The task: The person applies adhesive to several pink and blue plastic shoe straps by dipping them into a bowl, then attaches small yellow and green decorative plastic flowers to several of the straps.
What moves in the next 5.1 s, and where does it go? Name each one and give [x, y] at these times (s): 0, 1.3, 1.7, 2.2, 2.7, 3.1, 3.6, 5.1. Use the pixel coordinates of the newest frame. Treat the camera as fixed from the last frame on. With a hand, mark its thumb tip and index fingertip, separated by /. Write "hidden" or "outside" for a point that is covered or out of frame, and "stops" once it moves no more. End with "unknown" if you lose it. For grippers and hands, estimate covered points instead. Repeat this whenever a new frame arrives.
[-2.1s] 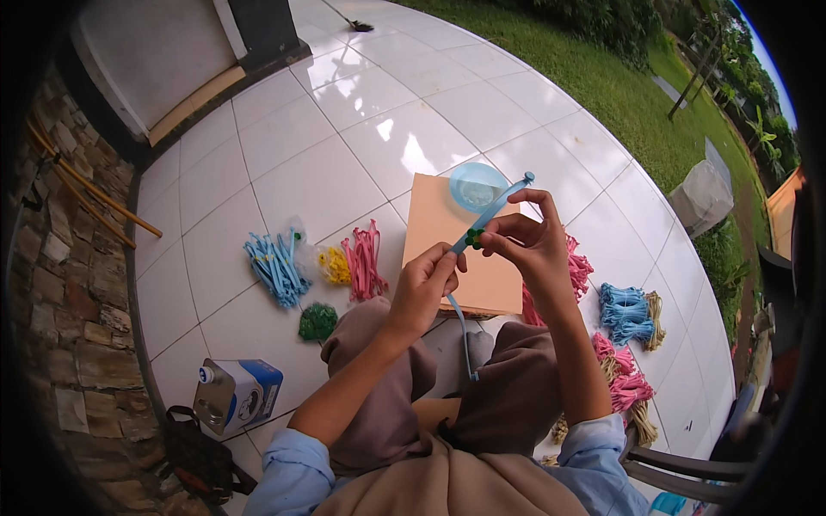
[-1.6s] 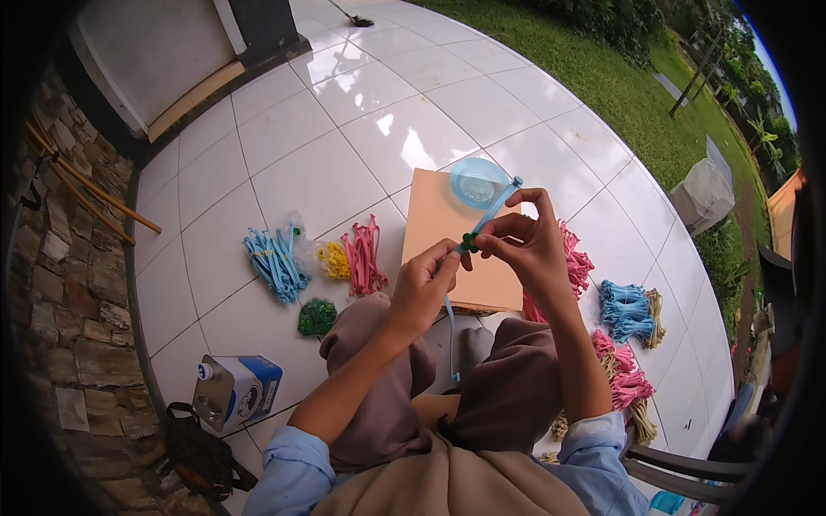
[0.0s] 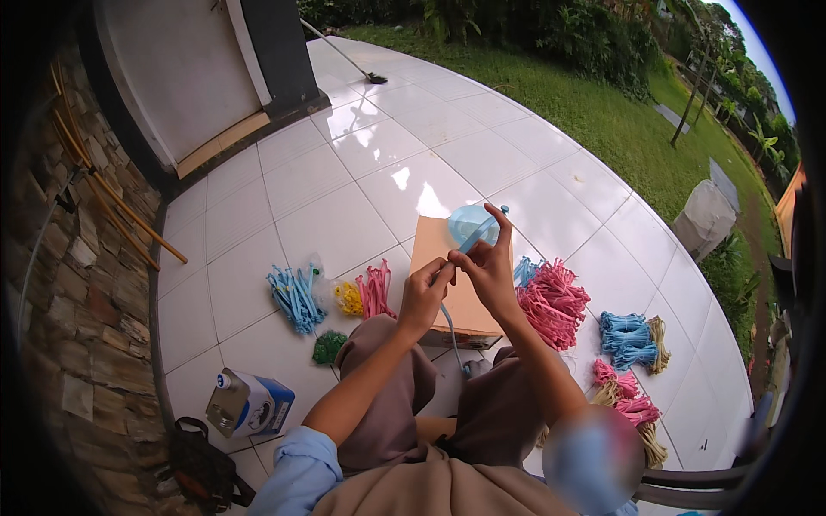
blue plastic shoe strap with green flower: [462, 250] [323, 313] [302, 307] hidden hidden hidden hidden hidden
left hand: [450, 264]/[451, 283] [313, 310]/[318, 310] [295, 296]/[287, 295] [292, 306]/[277, 304] [336, 318]/[330, 309] [334, 314]/[323, 312] [335, 307]/[330, 293] [346, 253]/[347, 242]
right hand: [458, 246]/[489, 209] [325, 327]/[330, 303] [298, 298]/[310, 277] [289, 312]/[299, 292] [368, 323]/[365, 320] [344, 299]/[358, 282] [356, 297]/[351, 276] [355, 248]/[373, 230]

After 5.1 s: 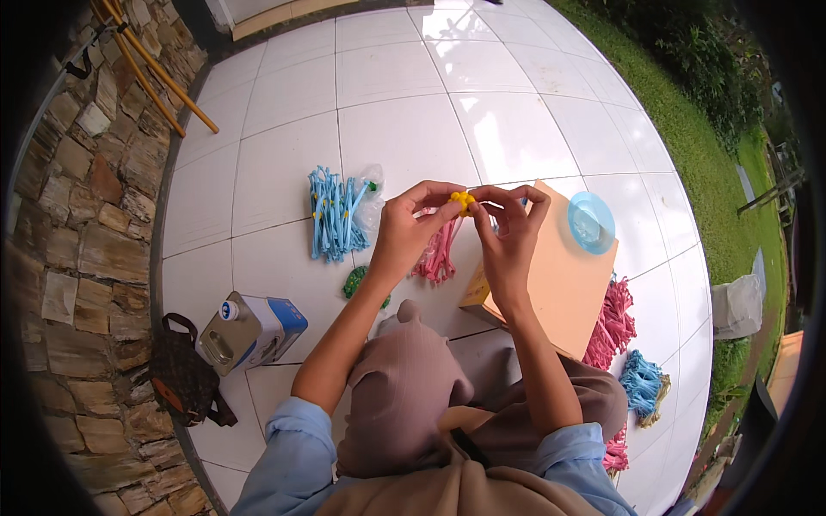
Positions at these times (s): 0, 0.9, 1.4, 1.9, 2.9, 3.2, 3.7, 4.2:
handful of yellow plastic flowers: [462, 200] [616, 254] [567, 241] [581, 243] [566, 246] [549, 233] [554, 247] [557, 278]
left hand: [457, 206]/[460, 189] [611, 261]/[608, 242] [562, 238]/[559, 228] [576, 239]/[574, 230] [565, 239]/[564, 232] [546, 230]/[544, 225] [553, 236]/[549, 232] [537, 239]/[535, 233]
right hand: [474, 205]/[508, 192] [627, 265]/[652, 249] [552, 277]/[563, 260] [578, 251]/[599, 238] [567, 250]/[585, 233] [558, 258]/[567, 248] [560, 246]/[576, 230] [549, 255]/[562, 241]

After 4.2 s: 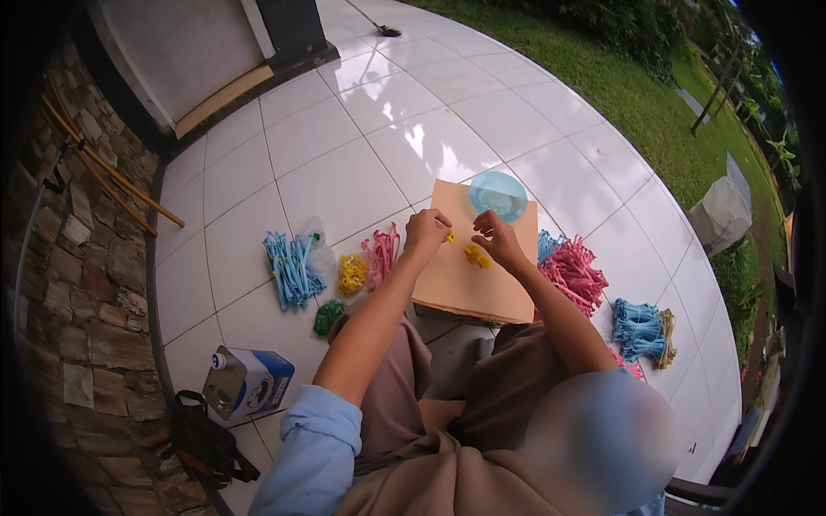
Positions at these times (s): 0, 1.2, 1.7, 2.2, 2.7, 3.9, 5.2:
clear plastic bag of green flowers: [315, 233] [315, 233] [315, 233] [317, 232] [319, 217] [446, 268] [433, 260]
left hand: [452, 230]/[448, 226] [333, 224]/[329, 200] [356, 281]/[347, 270] [310, 237]/[310, 229] [310, 237]/[307, 215] [440, 282]/[447, 242] [498, 259]/[497, 252]
right hand: [471, 241]/[478, 223] [337, 213]/[342, 202] [381, 280]/[386, 266] [326, 234]/[337, 218] [327, 223]/[344, 201] [451, 265]/[452, 247] [511, 251]/[525, 237]

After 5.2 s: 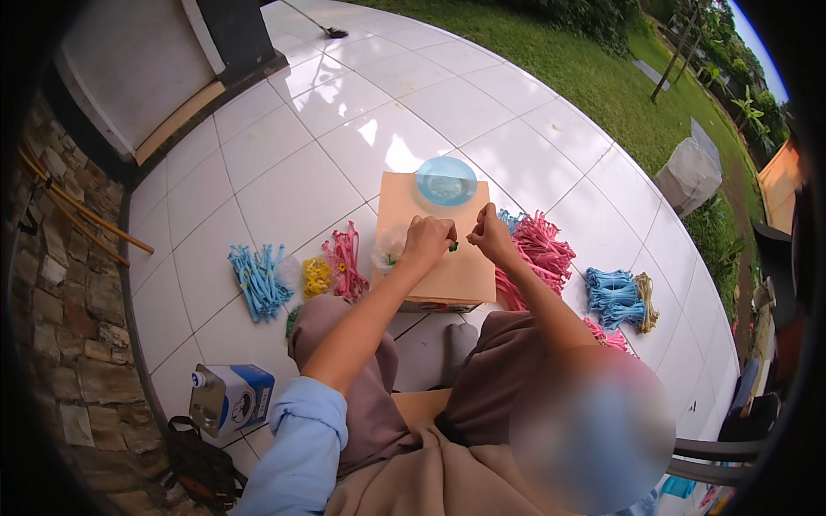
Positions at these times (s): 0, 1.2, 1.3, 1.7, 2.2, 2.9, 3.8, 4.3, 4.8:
pinch of green plastic flowers: hidden hidden hidden [417, 211] [450, 204] [450, 239] hidden hidden hidden
left hand: [455, 242]/[453, 236] [382, 244]/[376, 222] [384, 242]/[381, 220] [403, 212]/[392, 204] [445, 203]/[446, 200] [451, 238]/[450, 232] [387, 255]/[378, 234] [395, 250]/[392, 228] [417, 235]/[411, 218]
right hand: [468, 234]/[481, 217] [398, 255]/[392, 241] [402, 251]/[399, 234] [420, 214]/[429, 192] [446, 212]/[464, 187] [461, 229]/[472, 213] [400, 249]/[395, 234] [408, 244]/[403, 229] [434, 216]/[438, 199]

